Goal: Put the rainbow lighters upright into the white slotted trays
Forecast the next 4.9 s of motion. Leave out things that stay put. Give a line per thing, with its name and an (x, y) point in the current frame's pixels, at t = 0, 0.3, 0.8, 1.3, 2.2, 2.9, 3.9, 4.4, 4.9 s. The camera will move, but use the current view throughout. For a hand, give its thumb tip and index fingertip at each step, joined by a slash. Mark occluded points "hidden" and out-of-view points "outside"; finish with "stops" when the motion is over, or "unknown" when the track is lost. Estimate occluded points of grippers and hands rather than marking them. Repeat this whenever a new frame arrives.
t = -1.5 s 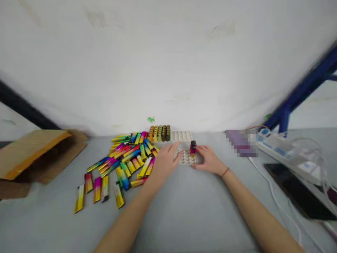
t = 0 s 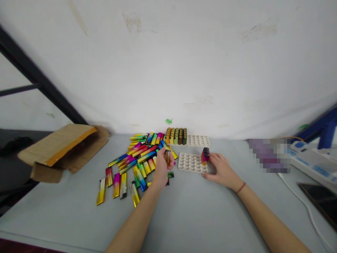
silver and gold lighter: (167, 157) (165, 155) (164, 155) (165, 155) (197, 158) (203, 161) stops
green and gold lighter: (171, 175) (171, 175) (171, 175) (171, 175) (171, 175) (171, 175) (171, 175) (171, 174) (175, 156)
left hand: (165, 145)/(170, 160) (162, 146)/(166, 158) (162, 144)/(167, 158) (164, 147)/(167, 159) (200, 159)/(201, 155) (202, 162)/(202, 155) (167, 157)/(166, 160) (171, 177)/(171, 174) (170, 146)/(173, 150)

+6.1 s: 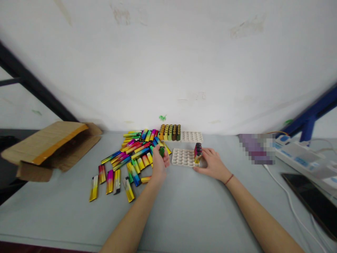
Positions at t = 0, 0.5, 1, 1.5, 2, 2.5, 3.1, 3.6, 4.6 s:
green and gold lighter: (162, 152) (161, 152) (175, 151) (193, 161) (194, 161) (196, 161) stops
red and gold lighter: (147, 180) (147, 180) (147, 180) (147, 180) (147, 180) (147, 180) (147, 180) (156, 176) (173, 161)
left hand: (159, 142)/(164, 156) (155, 142)/(164, 157) (179, 150)/(179, 146) (193, 162)/(195, 158) (195, 163)/(197, 158) (195, 162)/(196, 158) (193, 162)/(199, 157) (157, 179)/(156, 175) (177, 159)/(172, 151)

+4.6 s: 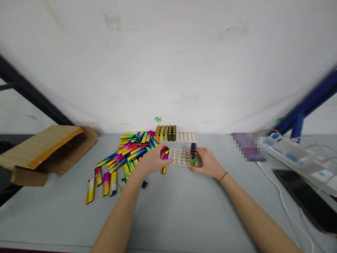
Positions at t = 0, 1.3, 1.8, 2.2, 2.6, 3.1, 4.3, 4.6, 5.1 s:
red and gold lighter: (165, 162) (156, 154) (157, 154) (156, 154) (167, 150) (183, 147) (187, 150) stops
blue and gold lighter: (142, 183) (142, 183) (142, 183) (142, 183) (142, 183) (142, 183) (142, 183) (145, 186) (150, 164)
left hand: (172, 160)/(168, 151) (153, 146)/(157, 157) (155, 146)/(158, 157) (154, 145)/(158, 156) (169, 149)/(171, 149) (182, 146)/(184, 142) (148, 160)/(149, 160) (140, 188)/(145, 180) (156, 165)/(155, 161)

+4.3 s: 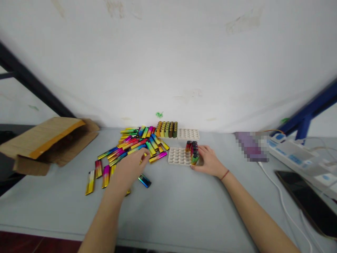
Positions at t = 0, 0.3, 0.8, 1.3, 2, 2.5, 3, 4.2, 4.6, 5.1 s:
blue and gold lighter: (144, 181) (144, 180) (150, 159) (159, 142) (157, 150) (157, 150) (158, 150) (184, 149) (188, 150) (189, 148)
left hand: (148, 155)/(149, 155) (140, 182)/(145, 174) (156, 161)/(155, 157) (164, 139)/(164, 143) (155, 141)/(159, 153) (153, 140)/(159, 153) (155, 143)/(159, 151) (184, 151)/(186, 148) (183, 151)/(188, 146) (171, 150)/(174, 143)

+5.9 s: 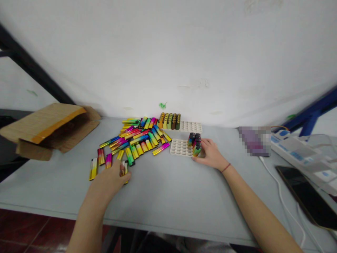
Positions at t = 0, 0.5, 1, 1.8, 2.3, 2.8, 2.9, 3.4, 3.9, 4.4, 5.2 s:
silver and gold lighter: (125, 172) (152, 144) (169, 141) (166, 143) (168, 143) (185, 140) (188, 141) (189, 143) stops
left hand: (129, 171)/(124, 171) (157, 146)/(153, 140) (169, 133)/(170, 144) (164, 134)/(167, 147) (165, 132)/(171, 145) (187, 140)/(188, 138) (189, 141)/(190, 139) (189, 144)/(191, 140) (190, 145)/(191, 139) (186, 145)/(193, 141) (165, 149)/(162, 148)

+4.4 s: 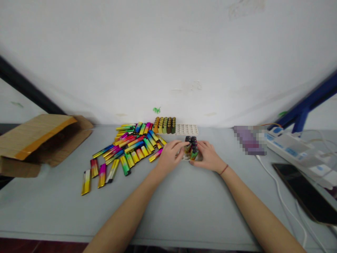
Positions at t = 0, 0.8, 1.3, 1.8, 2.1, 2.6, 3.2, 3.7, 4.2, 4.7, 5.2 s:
magenta and gold lighter: (156, 155) (160, 152) (162, 143) (162, 147) (163, 149) (160, 148) (162, 149) (166, 147) (181, 148) (185, 153) (187, 152)
left hand: (183, 149)/(189, 144) (162, 154)/(158, 153) (166, 145)/(165, 142) unknown

